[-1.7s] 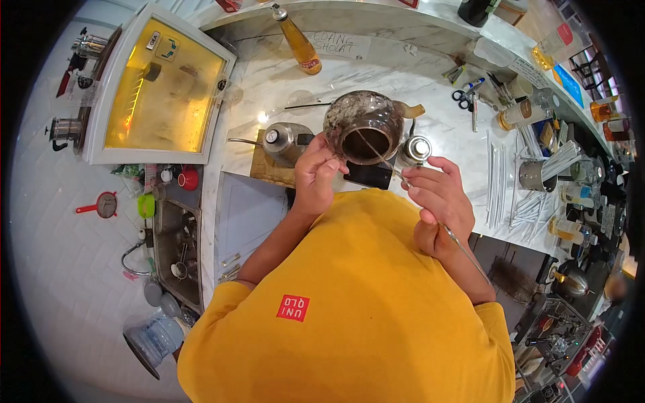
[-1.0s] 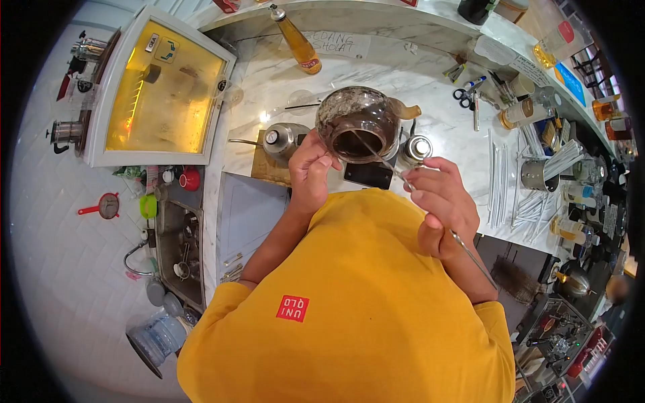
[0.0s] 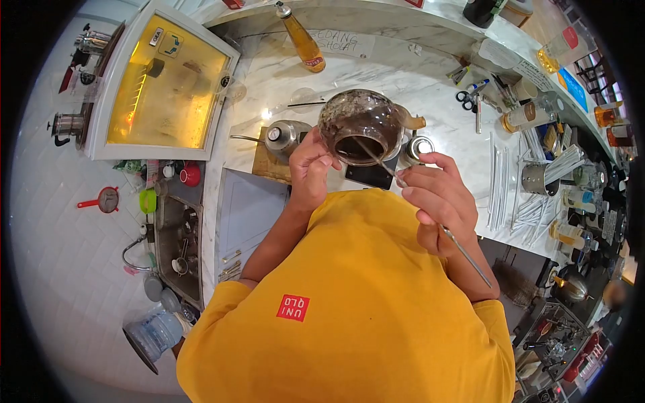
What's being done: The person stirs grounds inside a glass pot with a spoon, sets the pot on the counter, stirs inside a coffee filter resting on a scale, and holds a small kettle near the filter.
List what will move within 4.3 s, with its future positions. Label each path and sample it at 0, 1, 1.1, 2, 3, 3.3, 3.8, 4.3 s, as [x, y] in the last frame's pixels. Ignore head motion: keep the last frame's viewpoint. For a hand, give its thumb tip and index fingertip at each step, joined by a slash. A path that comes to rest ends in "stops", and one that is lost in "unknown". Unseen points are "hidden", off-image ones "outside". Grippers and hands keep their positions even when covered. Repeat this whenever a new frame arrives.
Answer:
glass teapot with coffee grounds: [360, 126] [353, 126] [352, 125] [357, 123] [352, 128] [349, 141] [331, 146] [335, 149]
long twisted metal bar spoon: [418, 198] [415, 200] [419, 204] [424, 193] [417, 203] [421, 205] [406, 231] [388, 252]
left hand: [324, 160]/[334, 165] [319, 159]/[330, 162] [319, 158]/[329, 163] [322, 156]/[335, 158] [320, 162]/[330, 166] [319, 175]/[326, 179] [309, 189]/[321, 188] [313, 192]/[326, 192]
right hand: [413, 213]/[408, 191] [407, 206]/[406, 195] [413, 206]/[409, 199] [423, 195]/[414, 186] [411, 207]/[408, 197] [428, 224]/[420, 208] [412, 253]/[409, 232] [381, 271]/[385, 249]

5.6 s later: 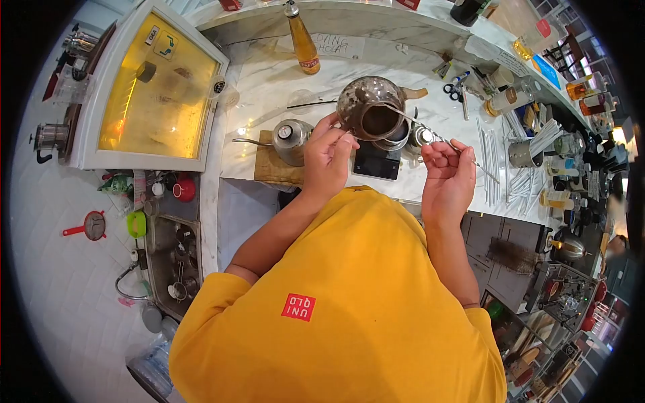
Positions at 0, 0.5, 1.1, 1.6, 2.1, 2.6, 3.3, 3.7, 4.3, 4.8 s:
glass teapot with coffee grounds: [371, 108] [366, 103] [357, 90] [353, 92] [352, 96] [355, 96] [356, 96] [356, 96] [355, 98] [351, 95]
long twisted metal bar spoon: [439, 138] [443, 146] [439, 156] [436, 155] [435, 156] [430, 155] [428, 151] stops
left hand: [348, 137]/[354, 144] [341, 122]/[351, 132] [333, 106]/[345, 117] [329, 110]/[340, 118] [329, 113]/[340, 123] [331, 114]/[343, 125] [333, 115]/[344, 124] [333, 114]/[344, 123] [331, 116]/[343, 125] [327, 115]/[339, 124]
right hand: [470, 150]/[452, 143] [477, 164]/[461, 156] [457, 164]/[445, 158] [449, 161]/[435, 156] [447, 163]/[437, 156] [438, 161]/[430, 155] [435, 155]/[428, 151] stops

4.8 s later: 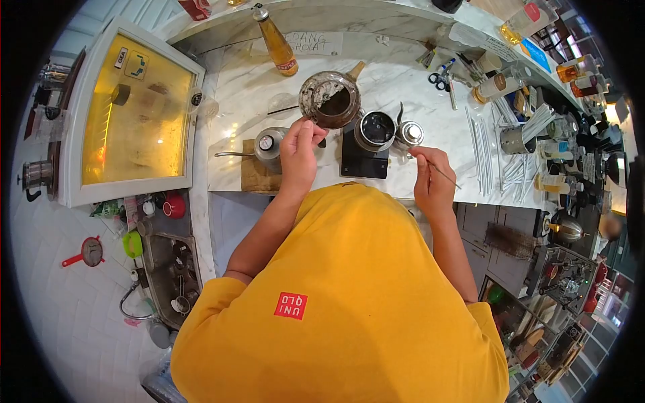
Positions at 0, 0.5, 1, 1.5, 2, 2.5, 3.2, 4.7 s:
long twisted metal bar spoon: [414, 152] [411, 155] [410, 154] [414, 147] [418, 141] [419, 142] [416, 141] [421, 138]
right hand: [421, 155]/[415, 151] [417, 158]/[410, 153] [417, 158]/[409, 152] [419, 147]/[411, 143] [421, 141]/[415, 138] [425, 142]/[418, 139] [417, 145]/[414, 140] [426, 136]/[419, 135]

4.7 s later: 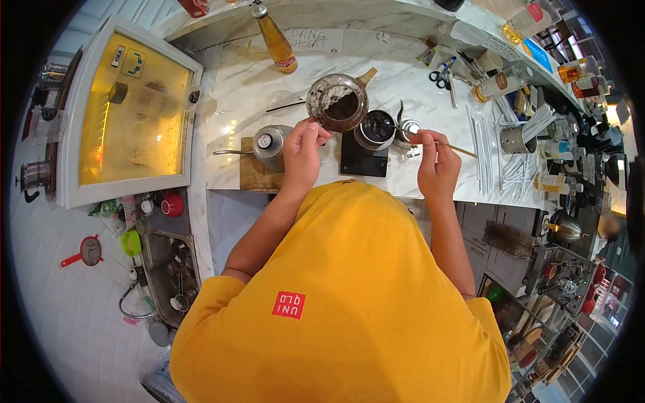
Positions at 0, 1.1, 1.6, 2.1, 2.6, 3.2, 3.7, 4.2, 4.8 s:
glass teapot with coffee grounds: [337, 103] [335, 102] [334, 102] [334, 102] [332, 103] [336, 105] [331, 109] [343, 105] [360, 106]
long twisted metal bar spoon: [422, 138] [437, 135] [425, 139] [423, 141] [423, 141] [426, 141] [439, 133] [448, 131] [493, 143]
left hand: [312, 124]/[325, 134] [310, 125]/[323, 134] [309, 125]/[322, 133] [310, 125]/[322, 132] [309, 126]/[321, 134] [313, 129]/[326, 138] [311, 135]/[325, 144] [328, 132]/[341, 141] [339, 140]/[354, 147]
right hand: [427, 136]/[420, 134] [442, 133]/[434, 131] [428, 134]/[419, 135] [423, 137]/[414, 139] [427, 139]/[417, 138] [433, 139]/[421, 143] [445, 129]/[433, 135] [462, 130]/[449, 131] [537, 165]/[515, 146]

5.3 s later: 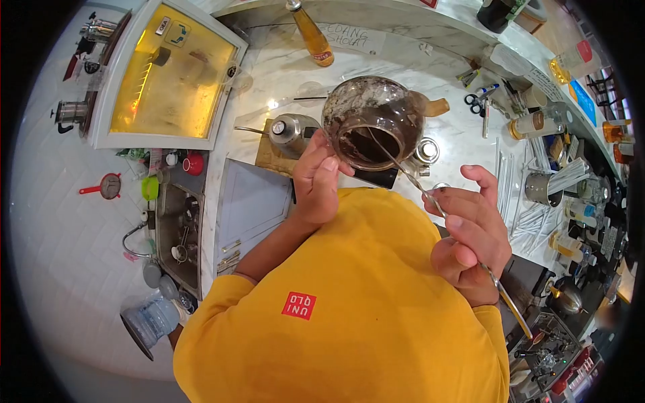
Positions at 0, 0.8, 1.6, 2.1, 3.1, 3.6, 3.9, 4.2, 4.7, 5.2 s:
glass teapot with coffee grounds: [372, 122] [357, 136] [377, 133] [374, 134] [318, 159] [307, 145] [301, 132] [308, 121] [311, 119] [308, 124]
long twisted metal bar spoon: [441, 210] [410, 248] [440, 206] [446, 185] [348, 271] [310, 260] [297, 240] [308, 231] [307, 215] [317, 225]
left hand: [330, 160]/[352, 161] [311, 177]/[327, 145] [328, 156]/[351, 155] [330, 156]/[340, 173] [274, 194]/[284, 163] [266, 174]/[281, 179] [262, 161]/[279, 168] [268, 149]/[283, 158] [268, 144]/[284, 152] [264, 147]/[284, 143]
right hand: [461, 263]/[451, 216] [417, 310]/[422, 261] [471, 236]/[449, 200] [490, 205]/[468, 191] [367, 314]/[364, 273] [312, 294]/[319, 263] [290, 258]/[297, 235] [309, 264]/[317, 222] [310, 261]/[320, 219] [320, 275]/[327, 237]

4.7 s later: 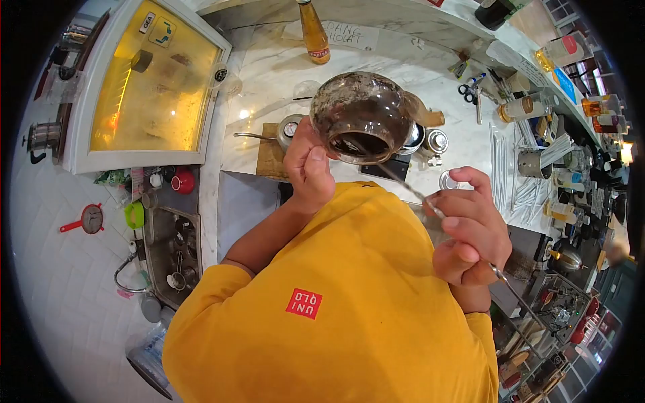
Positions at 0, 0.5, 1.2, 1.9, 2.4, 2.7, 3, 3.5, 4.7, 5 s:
glass teapot with coffee grounds: [362, 116] [362, 121] [379, 135] [374, 130] [376, 135] [380, 136] [379, 132] [379, 133] [390, 117] [381, 108]
long twisted metal bar spoon: [441, 216] [444, 223] [468, 212] [469, 214] [472, 217] [474, 216] [470, 217] [456, 224] [455, 169] [457, 163]
left hand: [315, 145]/[329, 153] [316, 148]/[330, 143] [331, 160]/[342, 146] [331, 156]/[340, 142] [333, 161]/[340, 148] [339, 162]/[345, 148] [336, 158]/[343, 146] [338, 158]/[343, 147] [359, 139]/[360, 141] [348, 129]/[355, 141]
right hand: [462, 258]/[450, 217] [465, 270]/[454, 234] [499, 239]/[471, 217] [487, 224]/[465, 211] [502, 233]/[475, 217] [506, 239]/[479, 216] [497, 241]/[473, 215] [477, 254]/[461, 219] [486, 183]/[468, 174] [496, 185]/[476, 174]

